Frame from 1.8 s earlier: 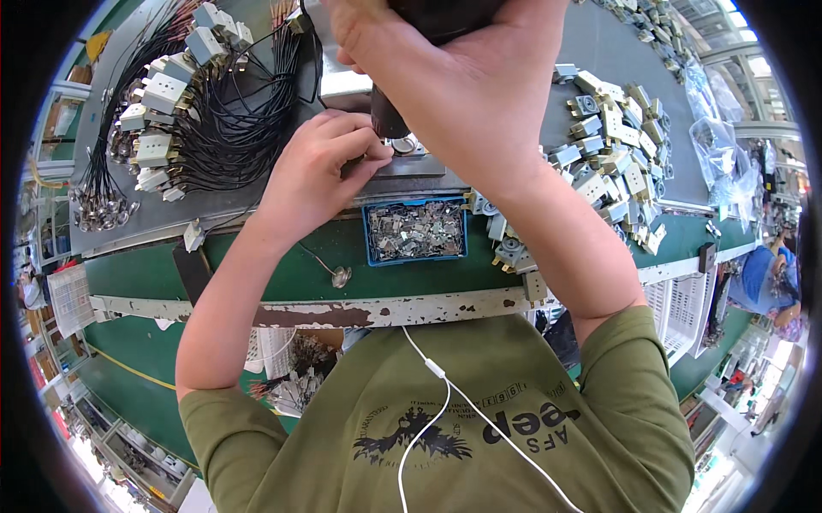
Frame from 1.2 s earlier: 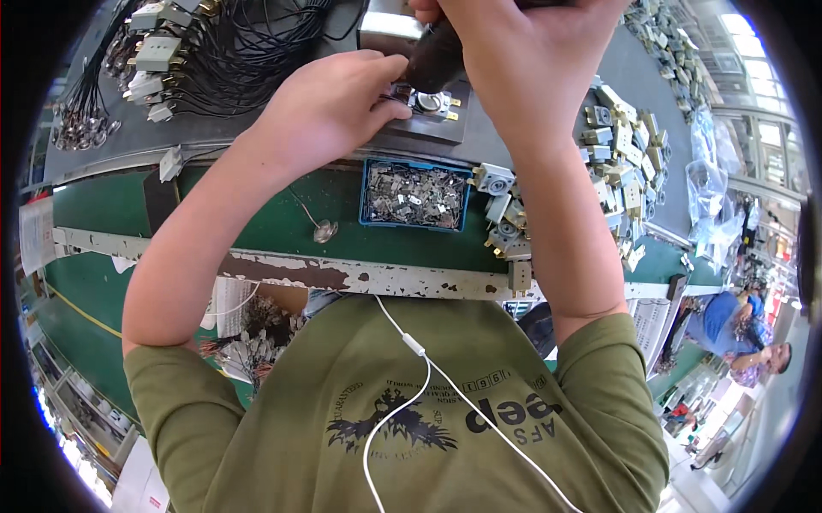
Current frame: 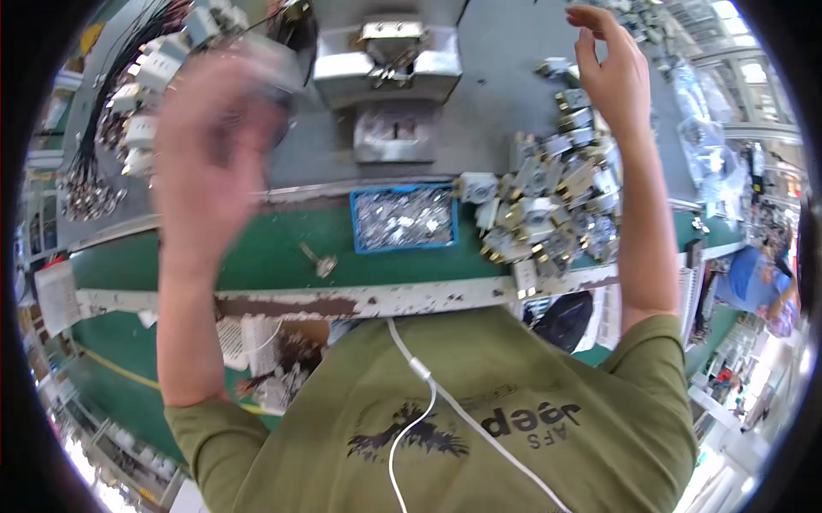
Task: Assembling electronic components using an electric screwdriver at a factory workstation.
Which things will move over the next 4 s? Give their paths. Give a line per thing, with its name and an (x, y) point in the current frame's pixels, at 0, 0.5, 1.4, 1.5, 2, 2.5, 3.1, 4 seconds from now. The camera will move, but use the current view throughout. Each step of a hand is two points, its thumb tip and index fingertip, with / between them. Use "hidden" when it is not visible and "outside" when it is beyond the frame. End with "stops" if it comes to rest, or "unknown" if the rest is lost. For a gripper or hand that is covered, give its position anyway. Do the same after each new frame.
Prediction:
grey housing with brass terminals: (266, 67) (141, 159) stops
grey housing with brass terminals: (555, 67) (512, 93) (403, 131) stops
black cable with round metal cap: (324, 265) (324, 265) (363, 212) (371, 207) (381, 178) (406, 209) (388, 184) (446, 165)
left hand: (239, 109)/(221, 62) (269, 237)/(272, 220) (347, 213)/(358, 205) (349, 212)/(360, 203) (324, 137)/(325, 127) (387, 140)/(390, 115) (349, 202)/(365, 186) (364, 175)/(372, 162)
right hand: (585, 35)/(583, 14) (522, 107)/(509, 67) (412, 150)/(407, 116) (398, 145)/(401, 111) (419, 196)/(399, 166) (414, 225)/(407, 223) (416, 196)/(405, 177) (451, 164)/(419, 137)

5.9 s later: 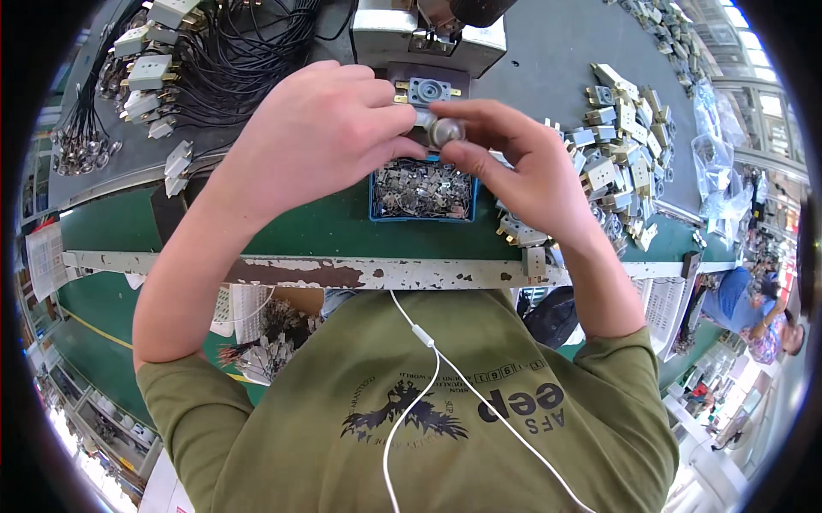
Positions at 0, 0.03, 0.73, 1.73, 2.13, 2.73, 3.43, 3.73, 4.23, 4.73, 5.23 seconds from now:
black electric screwdriver: (480, 10) (480, 10) (480, 10) outside outside outside outside outside outside (523, 11) (539, 62)
black cable with round metal cap: (444, 132) (439, 136) (425, 161) (430, 90) (427, 90) (428, 92) (428, 92) (425, 93) (432, 91) (424, 94) (432, 94)
left hand: (402, 149)/(386, 132) (399, 152)/(384, 133) (396, 181)/(412, 149) (408, 109)/(424, 79) (413, 108)/(423, 78) (413, 110)/(424, 80) (411, 110)/(426, 78) (411, 111)/(425, 78) (411, 109)/(424, 76) (407, 110)/(420, 79) (416, 110)/(431, 82)

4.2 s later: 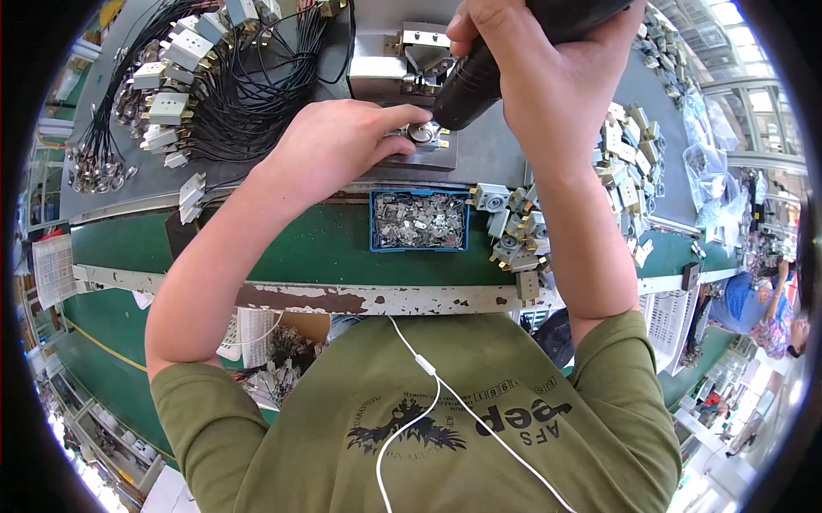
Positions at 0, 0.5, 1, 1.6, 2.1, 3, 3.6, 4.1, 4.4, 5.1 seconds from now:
black electric screwdriver: (514, 45) (488, 59) (502, 103) (572, 24) outside (542, 2) (489, 64) (460, 7) (433, 51) (402, 32)
left hand: (405, 148)/(416, 116) (401, 150)/(412, 120) (409, 150)/(421, 123) (417, 231)/(422, 224) (424, 235)/(437, 226) (401, 192)/(414, 186) (394, 152)/(389, 141) (375, 147)/(385, 141) (388, 143)/(392, 126) (393, 144)/(378, 126)
right hand: outside (420, 4)/outside (495, 30)/outside unknown

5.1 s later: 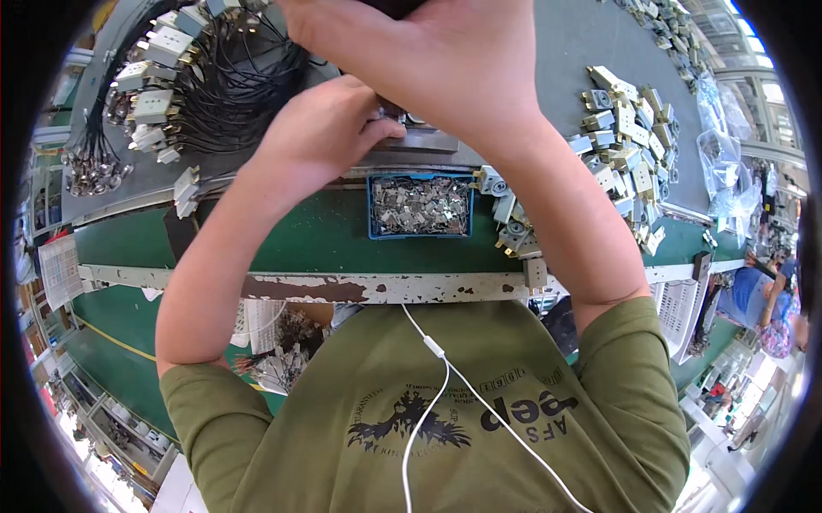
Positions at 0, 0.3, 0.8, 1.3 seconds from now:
black electric screwdriver: (392, 10) outside outside outside
grey housing with brass terminals: (411, 121) (434, 128) (291, 91) (156, 143)
black cable with round metal cap: (426, 124) (428, 127) (286, 96) hidden
left hand: (396, 129)/(380, 111) (416, 154)/(434, 119) (309, 121)/(308, 79) (184, 148)/(156, 112)

